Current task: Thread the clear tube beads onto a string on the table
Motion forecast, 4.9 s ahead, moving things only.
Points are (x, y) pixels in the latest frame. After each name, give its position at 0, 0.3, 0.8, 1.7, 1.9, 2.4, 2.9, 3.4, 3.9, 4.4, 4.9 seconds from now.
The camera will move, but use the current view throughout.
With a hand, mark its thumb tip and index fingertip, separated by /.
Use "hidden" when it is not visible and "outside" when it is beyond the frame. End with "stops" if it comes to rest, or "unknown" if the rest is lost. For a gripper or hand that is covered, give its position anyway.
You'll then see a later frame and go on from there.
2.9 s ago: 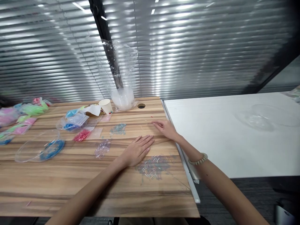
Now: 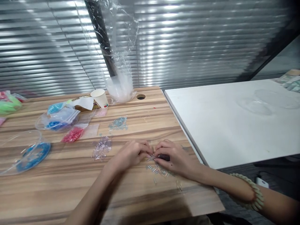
left hand: (149, 155)/(154, 158) (150, 155)/(152, 159) (148, 153)/(151, 155) (94, 150)/(102, 148) (100, 154)/(106, 153) (98, 147)/(103, 141) (100, 147)/(105, 139) (104, 144)/(108, 139) (99, 136)/(105, 141) (106, 123)/(110, 127) (96, 139)/(104, 133)
right hand: (156, 159)/(155, 161) (154, 158)/(153, 161) (157, 152)/(156, 158) (120, 139)/(118, 143) (112, 143)/(112, 146) (116, 138)/(109, 138) (116, 141)/(110, 136) (121, 141)/(114, 134) (197, 157)/(187, 142) (219, 183)/(212, 163) unknown

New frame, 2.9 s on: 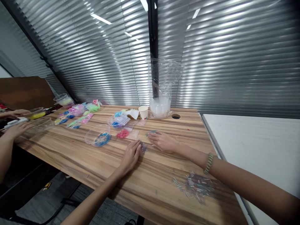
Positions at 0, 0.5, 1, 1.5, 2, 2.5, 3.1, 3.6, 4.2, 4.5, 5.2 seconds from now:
left hand: (140, 146)/(142, 142) (142, 145)/(144, 143) (141, 138)/(142, 144) (147, 130)/(148, 134) (140, 139)/(143, 137) (147, 154)/(150, 145) (189, 196)/(189, 169) (195, 202)/(204, 181) (178, 211)/(185, 186) (169, 220)/(176, 192) (158, 217)/(166, 190)
right hand: (151, 146)/(147, 140) (155, 147)/(150, 140) (238, 196)/(225, 172) outside/(263, 213) unknown

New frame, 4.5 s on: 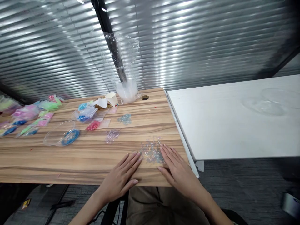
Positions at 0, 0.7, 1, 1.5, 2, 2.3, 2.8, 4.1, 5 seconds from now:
left hand: (138, 181)/(143, 160) (130, 182)/(134, 162) (138, 175)/(142, 155) (137, 170)/(144, 154) (137, 169)/(144, 154) unknown

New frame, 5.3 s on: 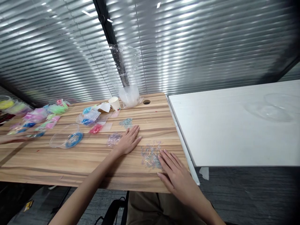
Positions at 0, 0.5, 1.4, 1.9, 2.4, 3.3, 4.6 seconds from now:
left hand: (141, 138)/(140, 128) (141, 137)/(140, 127) (142, 137)/(141, 127) (141, 137)/(141, 127) (141, 137)/(140, 127) (142, 136)/(142, 124) (146, 177)/(152, 156)

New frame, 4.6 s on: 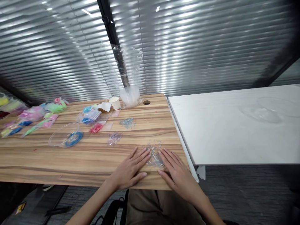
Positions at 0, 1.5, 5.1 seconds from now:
right hand: (161, 171)/(158, 153) (162, 168)/(159, 154) (144, 195)/(141, 193)

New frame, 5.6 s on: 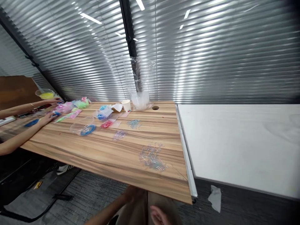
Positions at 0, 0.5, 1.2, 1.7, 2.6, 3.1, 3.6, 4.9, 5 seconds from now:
left hand: (146, 194)/(149, 192) (146, 137)/(146, 142) (141, 163)/(146, 151) (142, 161)/(144, 156) (141, 164)/(142, 160) (142, 163)/(146, 160) (142, 161)/(145, 161) (143, 164)/(144, 163) (143, 164)/(144, 164)
right hand: (152, 212)/(148, 207) (165, 203)/(156, 197) (157, 120)/(157, 125) (158, 121)/(158, 125) (160, 122)/(160, 126) (160, 122)/(160, 126) (162, 122)/(161, 126) (163, 123)/(165, 130) (163, 123)/(165, 131)

